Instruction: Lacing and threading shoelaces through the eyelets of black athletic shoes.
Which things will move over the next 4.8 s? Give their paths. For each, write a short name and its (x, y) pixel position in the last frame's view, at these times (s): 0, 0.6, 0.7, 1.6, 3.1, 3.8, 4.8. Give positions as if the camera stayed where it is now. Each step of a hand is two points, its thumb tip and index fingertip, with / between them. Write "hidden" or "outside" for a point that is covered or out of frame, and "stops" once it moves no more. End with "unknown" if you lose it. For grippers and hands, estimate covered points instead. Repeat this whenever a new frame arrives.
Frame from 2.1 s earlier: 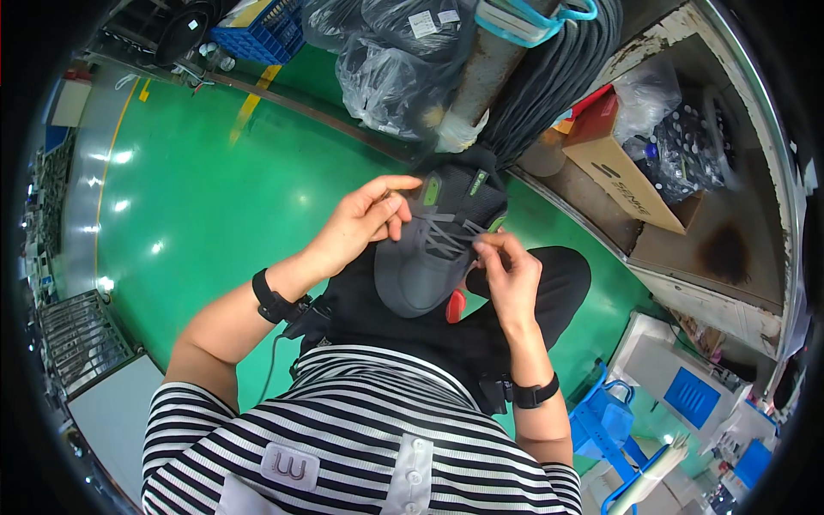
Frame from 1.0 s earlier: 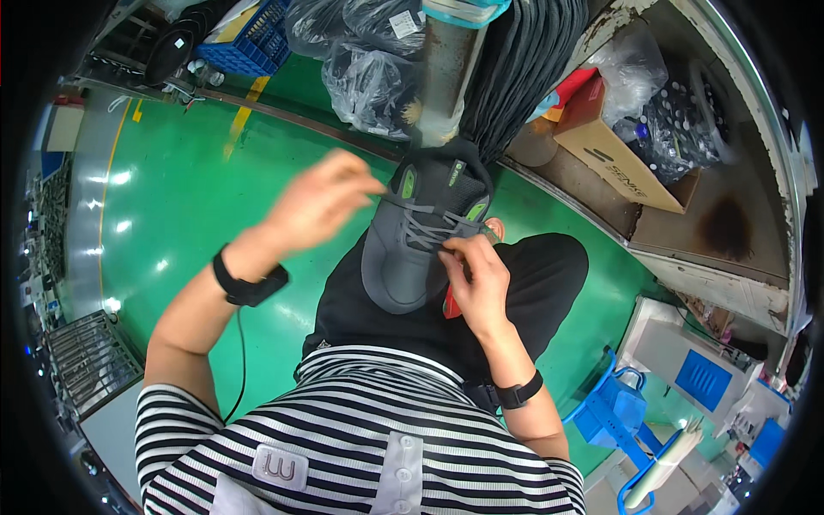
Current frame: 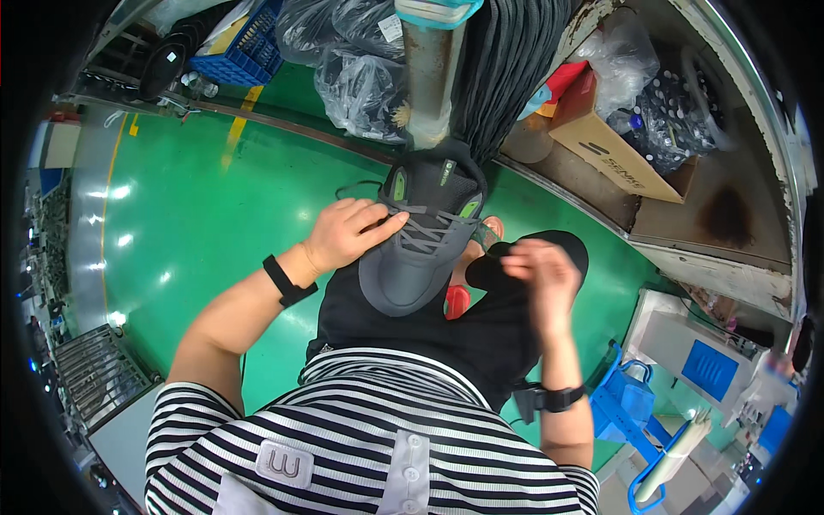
left hand: (379, 231)/(403, 222) (363, 218)/(375, 196) (367, 223)/(382, 204) (355, 207)/(374, 183) (390, 194)/(397, 192) (386, 205)/(425, 192) (395, 202)/(405, 183)
right hand: (540, 259)/(526, 257) (452, 239)/(453, 226) (453, 244)/(453, 235) (477, 222)/(477, 209) (476, 220)/(469, 196) (452, 225)/(461, 215) (449, 207)/(453, 200)

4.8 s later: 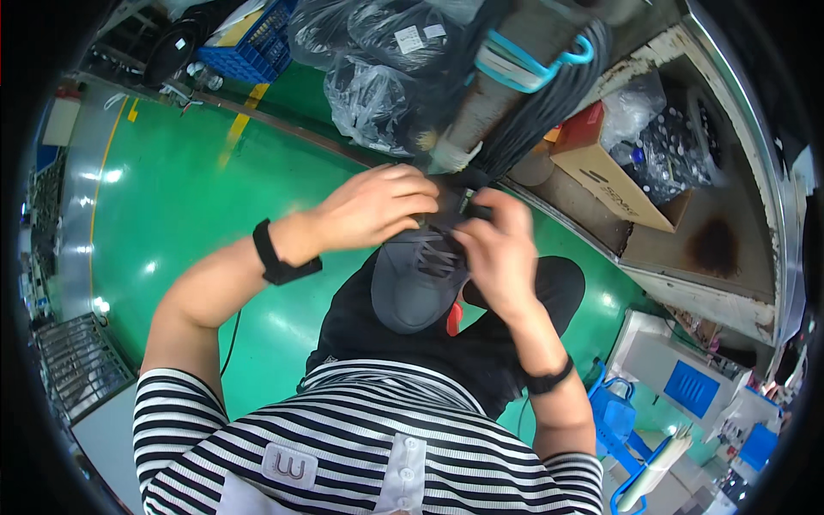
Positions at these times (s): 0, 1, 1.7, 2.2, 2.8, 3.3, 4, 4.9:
black and grey shoe upper: (425, 252) (433, 254) (427, 256) (423, 258) (427, 256) (429, 463) hidden hidden
grey shoelace: (435, 251) (440, 248) (441, 249) (435, 249) (453, 239) hidden hidden hidden
left hand: (412, 225)/(425, 208) (419, 199)/(408, 204) (416, 209)/(412, 209) (418, 212)/(427, 197) (408, 175)/(423, 184) (369, 504)/(430, 376) unknown
right hand: (466, 234)/(471, 228) (493, 243)/(496, 244) (489, 234)/(491, 218) (461, 201)/(465, 197) (529, 214)/(521, 210) (537, 254)/(518, 211) unknown

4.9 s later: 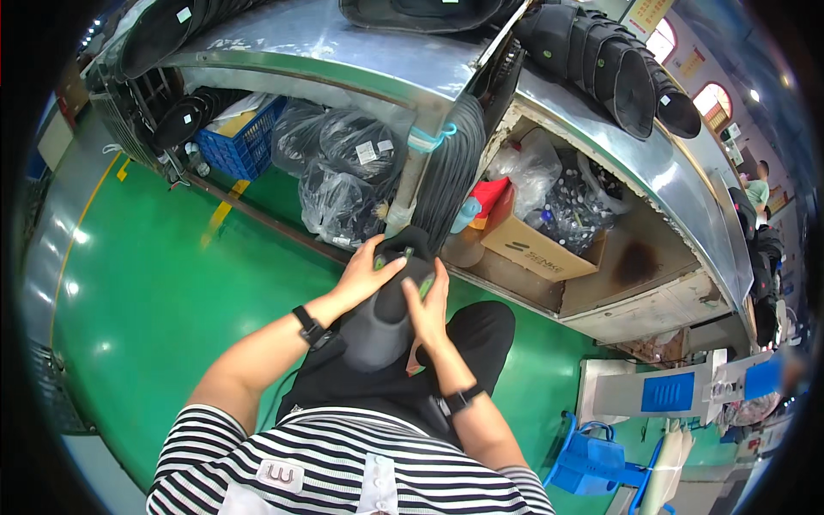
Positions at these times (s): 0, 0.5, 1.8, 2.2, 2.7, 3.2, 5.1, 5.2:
grey shoelace: hidden hidden (388, 404) (360, 413) (365, 419) (364, 411) (376, 408) (375, 409)
left hand: (400, 264)/(378, 235) (391, 256)/(374, 244) (144, 360)/(148, 354) (183, 311)/(187, 308) (367, 301)/(366, 303) (364, 301)/(359, 300) (376, 287)/(371, 285) (378, 286)/(373, 284)
right hand: (409, 282)/(439, 260) (446, 183)/(451, 183) (642, 353)/(638, 346) (583, 338)/(579, 334) (409, 318)/(410, 319) (405, 320)/(404, 326) (409, 298)/(410, 297) (409, 300)/(412, 298)

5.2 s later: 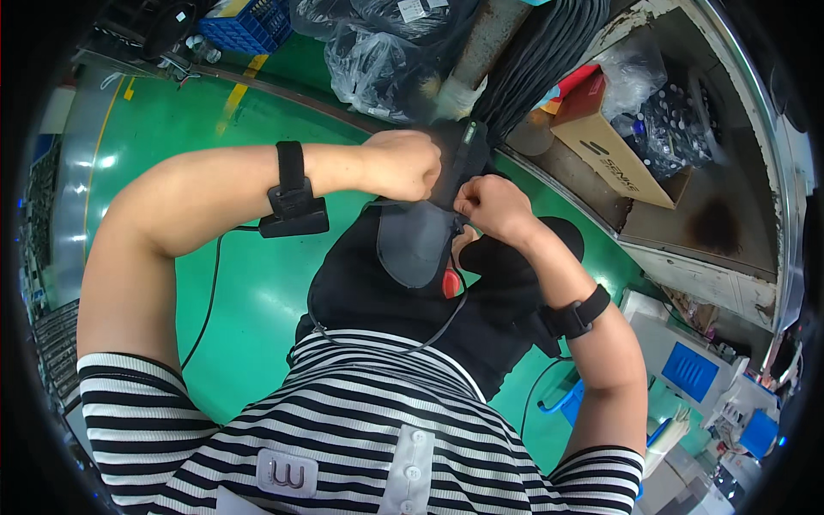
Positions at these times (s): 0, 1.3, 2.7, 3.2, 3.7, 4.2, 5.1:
black and grey shoe upper: (429, 216) (425, 213) (431, 198) (434, 209) (430, 206) (430, 206) (415, 200)
grey shoelace: (402, 353) (398, 342) (564, 285) (384, 203) (395, 194) (404, 204) (377, 194)
left hand: (419, 190)/(412, 188) (448, 178)/(446, 177) (498, 307)/(512, 285) (134, 135)/(140, 128) (211, 72)/(222, 66) (211, 113)/(221, 109) (88, 120)/(95, 114)
right hand: (460, 208)/(464, 204) (488, 188)/(477, 191) unknown

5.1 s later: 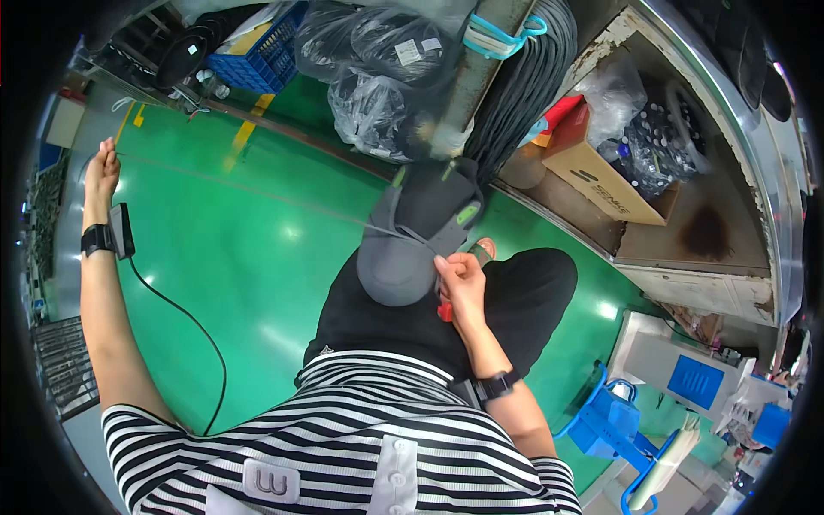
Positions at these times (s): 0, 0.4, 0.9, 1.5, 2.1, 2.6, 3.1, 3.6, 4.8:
grey shoelace: (380, 229) (417, 244) (419, 243) (427, 244) (427, 240) (441, 238) (434, 234) stops
left hand: (106, 140)/(113, 136) (341, 203)/(341, 197) (389, 229)/(385, 232) (412, 227)/(400, 224) (403, 223)/(399, 211) (442, 218)/(434, 218) (366, 176)/(380, 167) (366, 184)/(367, 183) (409, 210)/(421, 193)
right hand: (441, 260)/(450, 262) (467, 251)/(466, 246) (462, 247)/(467, 251) (471, 250)/(468, 225) (453, 244)/(465, 247) (426, 260)/(438, 252) (569, 248)/(562, 228) (495, 242)/(493, 243) (474, 239)/(476, 221)

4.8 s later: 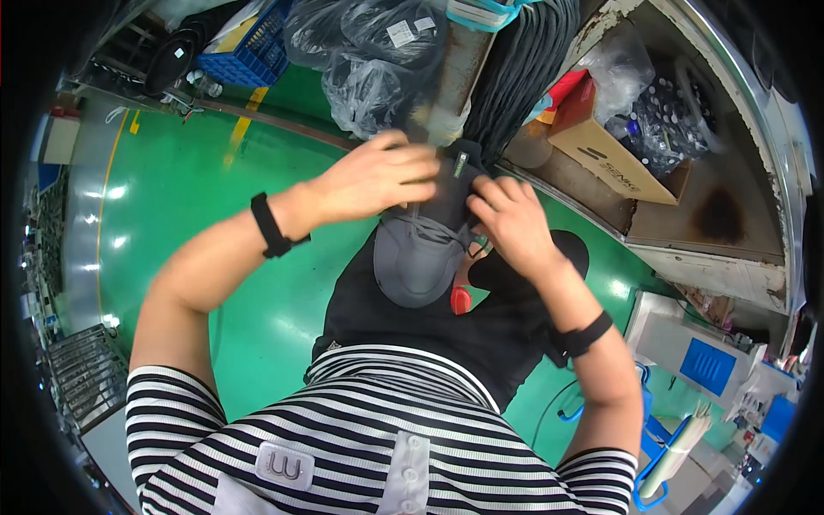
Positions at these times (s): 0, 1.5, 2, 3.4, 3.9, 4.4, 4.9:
grey shoelace: (434, 230) (464, 239) (453, 241) (456, 228) (445, 225) (433, 213) (443, 223)
left hand: (407, 200)/(419, 182) (443, 207)/(449, 201) (439, 209)/(445, 199) (428, 210)/(430, 191) (442, 200)/(437, 195) (306, 109)/(292, 112) (410, 231)/(414, 219)
right hand: (479, 227)/(480, 208) (504, 242)/(501, 233) (484, 225)/(479, 215) (460, 207)/(468, 195) (466, 192)/(464, 196) (590, 221)/(581, 208) (431, 286)/(435, 271)

